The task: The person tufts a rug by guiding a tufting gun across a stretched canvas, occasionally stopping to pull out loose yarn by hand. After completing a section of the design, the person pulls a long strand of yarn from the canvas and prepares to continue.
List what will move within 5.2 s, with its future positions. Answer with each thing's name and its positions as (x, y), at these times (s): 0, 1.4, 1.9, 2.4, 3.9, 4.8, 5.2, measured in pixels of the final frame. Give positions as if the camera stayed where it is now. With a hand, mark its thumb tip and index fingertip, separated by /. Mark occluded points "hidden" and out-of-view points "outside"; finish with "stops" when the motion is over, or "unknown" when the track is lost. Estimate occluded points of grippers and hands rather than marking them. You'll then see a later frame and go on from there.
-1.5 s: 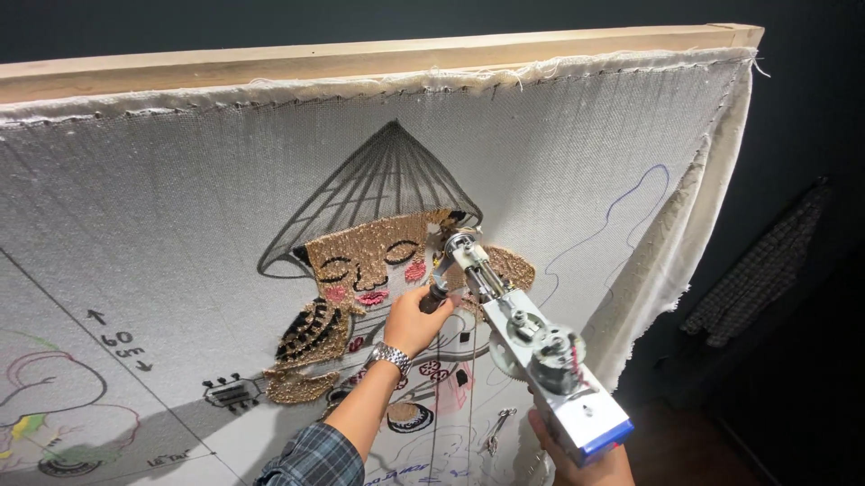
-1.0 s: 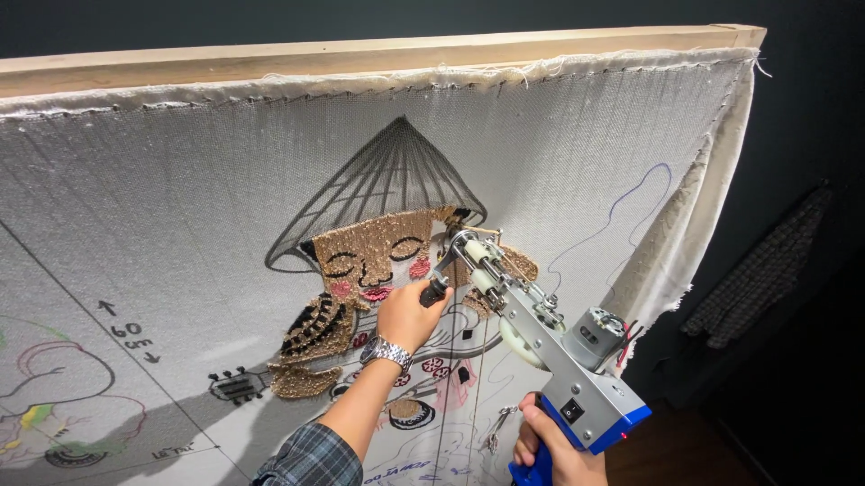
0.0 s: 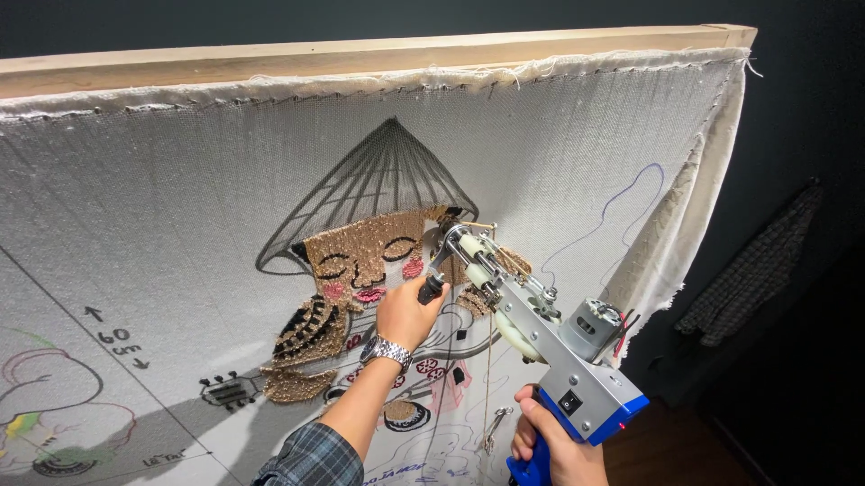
silver and blue tufting gun: (551, 348) (571, 351) (629, 368) (635, 373) (604, 362) (569, 357) (563, 351)
left hand: (448, 286)/(433, 291) (460, 284)/(447, 291) (518, 314)/(522, 312) (522, 321)/(521, 327) (511, 318)/(506, 313) (474, 300)/(470, 295) (468, 294)/(463, 294)
right hand: (527, 402)/(523, 398) (544, 408)/(533, 392) (626, 448)/(594, 405) (633, 453)/(604, 404) (600, 434)/(577, 405) (557, 427)/(547, 408) (549, 420)/(544, 409)

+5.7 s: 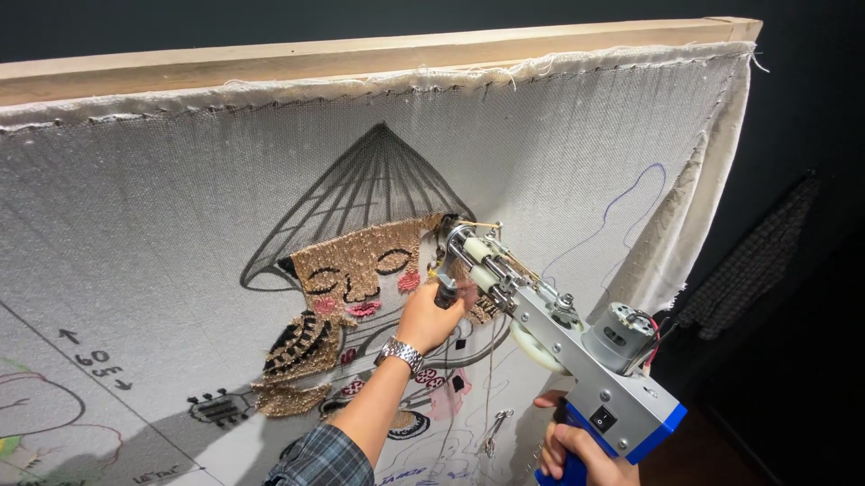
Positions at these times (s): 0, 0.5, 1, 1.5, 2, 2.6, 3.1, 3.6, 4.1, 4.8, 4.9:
silver and blue tufting gun: (570, 356) (640, 369) (623, 370) (658, 371) (660, 366) (654, 361) (641, 353) (652, 344) stops
left hand: (463, 300)/(461, 296) (516, 315)/(522, 313) (512, 327)/(511, 323) (458, 249)/(450, 241) (453, 261)/(447, 256) (451, 256)/(446, 252) (455, 244)/(448, 237) (456, 261)/(446, 252) (442, 246)/(433, 232) (431, 229)/(427, 225) (422, 226)/(419, 225)
right hand: (561, 424)/(543, 403) (646, 463)/(600, 413) (635, 464)/(594, 414) (681, 459)/(624, 408) (672, 462)/(627, 410) (671, 455)/(626, 407) (662, 445)/(613, 396) (673, 437)/(619, 387) (681, 428)/(626, 378) (683, 433)/(626, 381) (684, 435)/(626, 383)

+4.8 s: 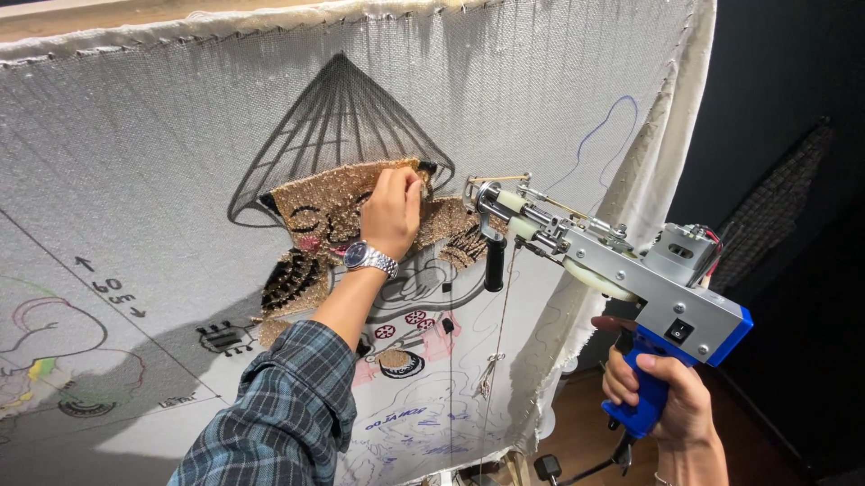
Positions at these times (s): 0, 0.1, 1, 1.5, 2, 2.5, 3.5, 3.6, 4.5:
silver and blue tufting gun: (626, 281) (626, 280) (629, 283) (626, 284) (626, 287) (614, 287) (603, 292) (603, 292) (592, 284)
left hand: (418, 184)/(415, 181) (408, 181)/(406, 181) (411, 196)/(408, 195) (430, 181)/(422, 179) (421, 199)/(414, 197) (444, 225)/(435, 222) (504, 270)/(502, 274) (503, 268)/(501, 275) (500, 262)/(496, 263)
right hand: (646, 359)/(600, 321) (646, 360)/(600, 322) (649, 364)/(602, 325) (645, 366)/(600, 326) (646, 370)/(599, 328) (631, 370)/(586, 328) (616, 370)/(576, 332) (614, 369)/(575, 332) (597, 361)/(561, 325)

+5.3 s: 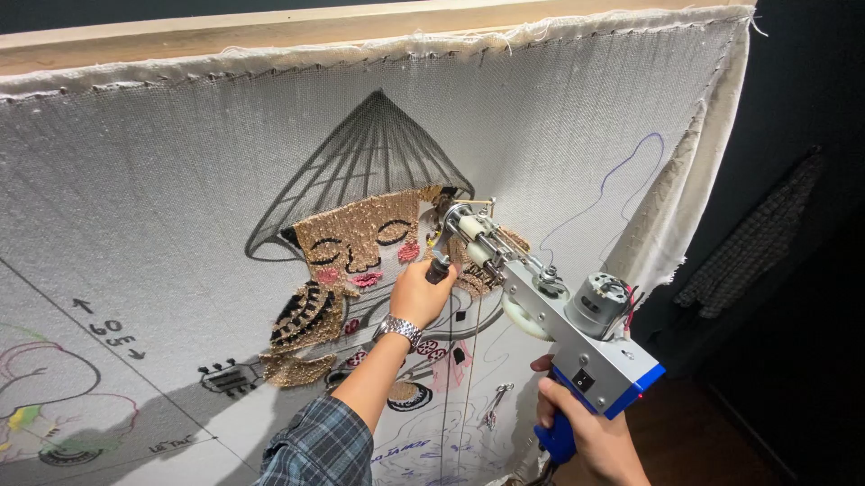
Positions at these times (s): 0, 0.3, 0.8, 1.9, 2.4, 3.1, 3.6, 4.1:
silver and blue tufting gun: (557, 324) (558, 321) (561, 316) (644, 338) (660, 333) (658, 334) stops
left hand: (458, 268)/(445, 276) (457, 266)/(445, 278) (455, 261)/(445, 273) (496, 268)/(485, 256) (454, 208)/(450, 207) (461, 207)/(447, 207) (457, 233)/(450, 233) (451, 212)/(446, 210)
right hand: (544, 381)/(537, 368) (544, 382)/(539, 376) (546, 379)/(541, 374) (647, 421)/(614, 380) (660, 416)/(627, 374) stops

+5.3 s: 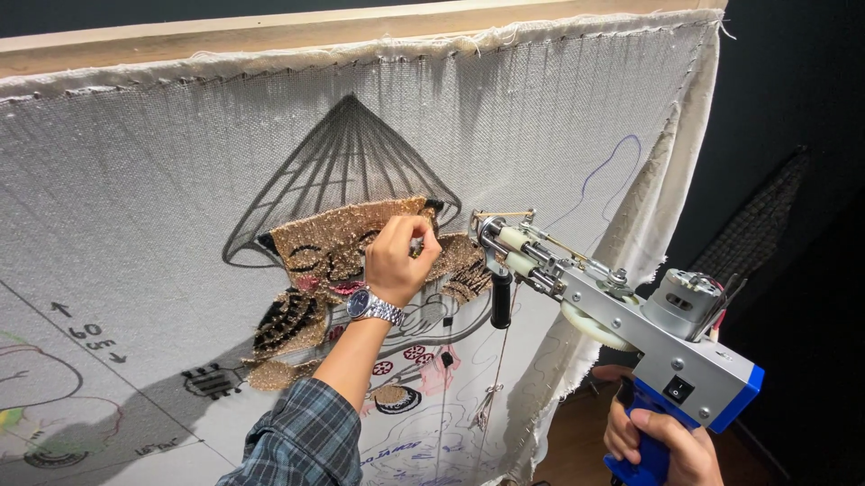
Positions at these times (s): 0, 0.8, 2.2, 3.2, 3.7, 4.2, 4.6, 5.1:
silver and blue tufting gun: (631, 331) (635, 331) (621, 335) (603, 329) (586, 323) (528, 323) stops
left hand: (429, 232)/(424, 232) (424, 213)/(422, 212) (434, 245)/(422, 246) (503, 315)/(500, 302) (495, 308)/(492, 303) (456, 289)/(458, 290) (425, 280)/(410, 287) (417, 279)/(408, 284)
right hand: (635, 412)/(606, 377) (643, 416)/(608, 375) (633, 421)/(595, 384) (618, 416)/(582, 378) (598, 407)/(566, 371) (520, 387)/(520, 365) (509, 392)/(497, 371) (513, 387)/(502, 376)

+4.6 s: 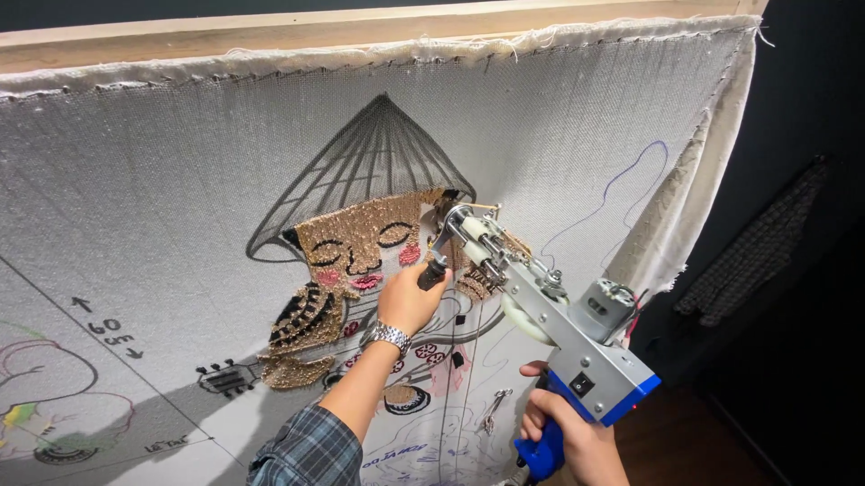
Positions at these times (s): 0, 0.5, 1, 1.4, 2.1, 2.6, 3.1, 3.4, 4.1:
silver and blue tufting gun: (554, 327) (558, 321) (560, 319) (543, 323) (556, 328) (571, 331) (660, 350) (643, 350) (396, 330)
left hand: (452, 273)/(436, 279) (444, 272)/(434, 277) (450, 270)/(436, 277) (460, 268)/(447, 280) (462, 271)/(449, 282) (473, 278)/(464, 281) (535, 304)/(543, 305) (509, 315)/(512, 314) (334, 368)/(345, 370)
right hand: (538, 393)/(525, 370) (543, 388)/(531, 376) (547, 389)/(531, 371) (542, 396)/(538, 382) (551, 400)/(551, 391) (566, 401)/(557, 375) (669, 433)/(637, 394) (665, 418)/(627, 391) (509, 233)/(501, 238)

